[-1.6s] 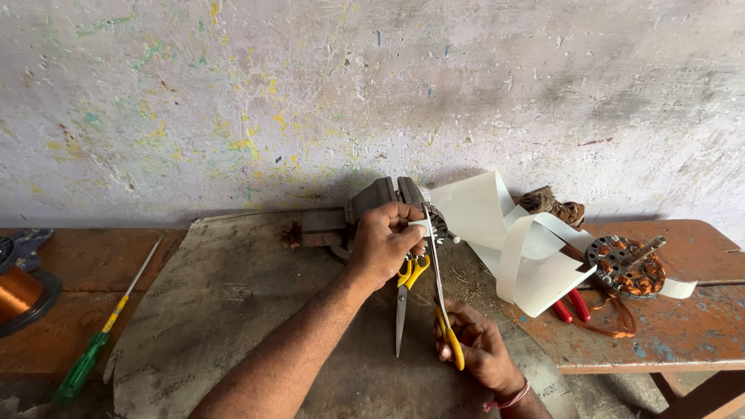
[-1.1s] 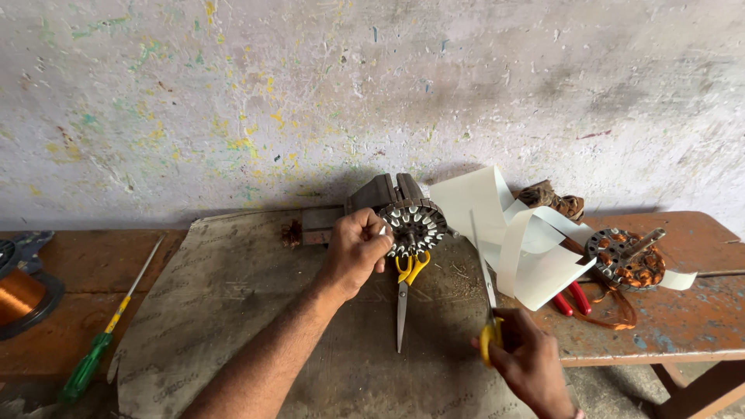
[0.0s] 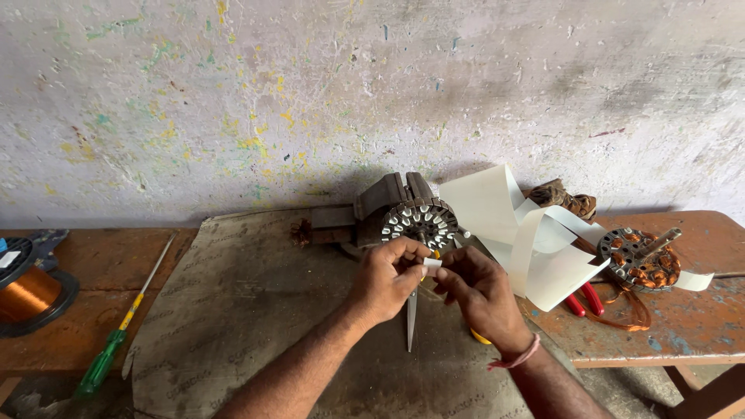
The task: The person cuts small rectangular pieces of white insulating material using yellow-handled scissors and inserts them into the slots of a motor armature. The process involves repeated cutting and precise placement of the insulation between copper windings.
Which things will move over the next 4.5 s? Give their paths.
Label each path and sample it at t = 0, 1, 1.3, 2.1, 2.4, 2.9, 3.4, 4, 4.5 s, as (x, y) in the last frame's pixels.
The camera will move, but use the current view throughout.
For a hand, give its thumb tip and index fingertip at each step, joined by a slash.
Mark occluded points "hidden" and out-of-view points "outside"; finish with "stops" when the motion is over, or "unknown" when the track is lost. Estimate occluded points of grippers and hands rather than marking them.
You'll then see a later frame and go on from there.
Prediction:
left hand: (423, 270)/(426, 258) (416, 252)/(414, 253) (411, 250)/(410, 251) (396, 246)/(398, 248) (392, 271)/(393, 271) (389, 277)/(389, 279) (391, 281)/(390, 284) stops
right hand: (440, 272)/(441, 266) (426, 272)/(429, 250) (418, 266)/(421, 248) (439, 220)/(443, 217) (437, 211)/(439, 210) stops

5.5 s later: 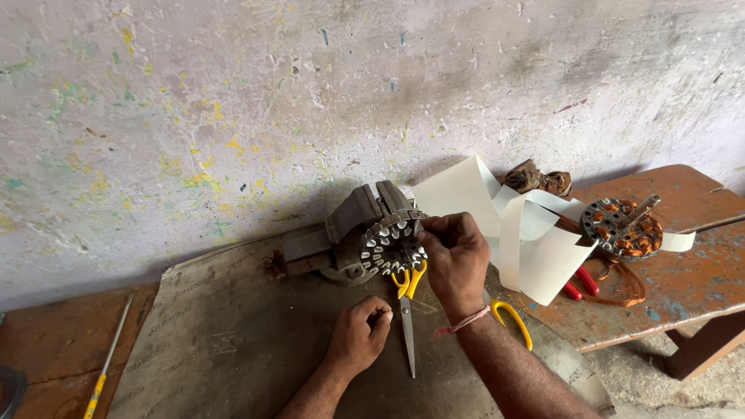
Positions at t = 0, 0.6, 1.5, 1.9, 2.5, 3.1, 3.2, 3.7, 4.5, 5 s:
left hand: (390, 316)/(389, 318) (395, 235)/(404, 211) (409, 215)/(424, 206) (410, 217)/(428, 212) (411, 209)/(425, 206) (412, 212)/(421, 213) (411, 212)/(420, 214) (411, 210)/(410, 216) (414, 212)/(417, 213) (413, 212)/(423, 208)
right hand: (422, 232)/(432, 229) (433, 227)/(435, 224) (437, 232)/(444, 229) (425, 222)/(434, 221) stops

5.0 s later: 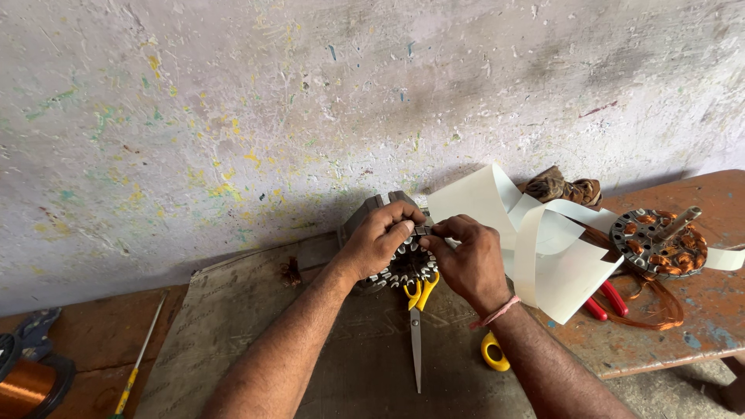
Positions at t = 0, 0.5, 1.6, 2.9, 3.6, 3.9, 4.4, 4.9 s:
left hand: (410, 226)/(423, 221) (410, 227)/(420, 224) (414, 228)/(421, 223) (413, 226)/(422, 228) (412, 226)/(418, 229) (412, 225)/(419, 228) (409, 226)/(416, 226) (425, 238)/(415, 226)
right hand: (423, 242)/(435, 234) (424, 239)/(436, 235) (423, 239)/(436, 232) (430, 259)/(442, 238) (436, 279)/(428, 240) (430, 285)/(428, 235) (430, 284)/(428, 237) (439, 292)/(445, 247)

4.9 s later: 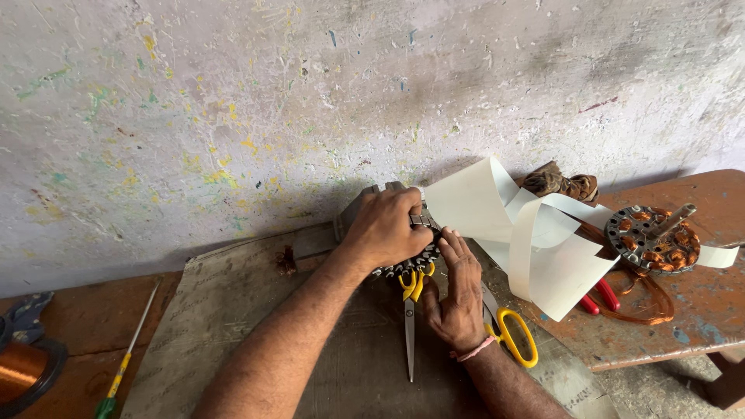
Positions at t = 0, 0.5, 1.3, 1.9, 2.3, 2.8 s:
long white insulation strip: (531, 207) (531, 207) (531, 207) (531, 213) (511, 241) (496, 240)
left hand: (422, 229)/(413, 217) (427, 230)/(421, 211) (359, 294)/(355, 270) (385, 322)/(385, 319) (422, 328)/(418, 317) (407, 293)/(409, 297)
right hand: (434, 284)/(442, 239) (431, 287)/(440, 239) (479, 297)/(487, 276) (493, 283)/(514, 278) (467, 287)/(469, 282) (485, 322)/(496, 318)

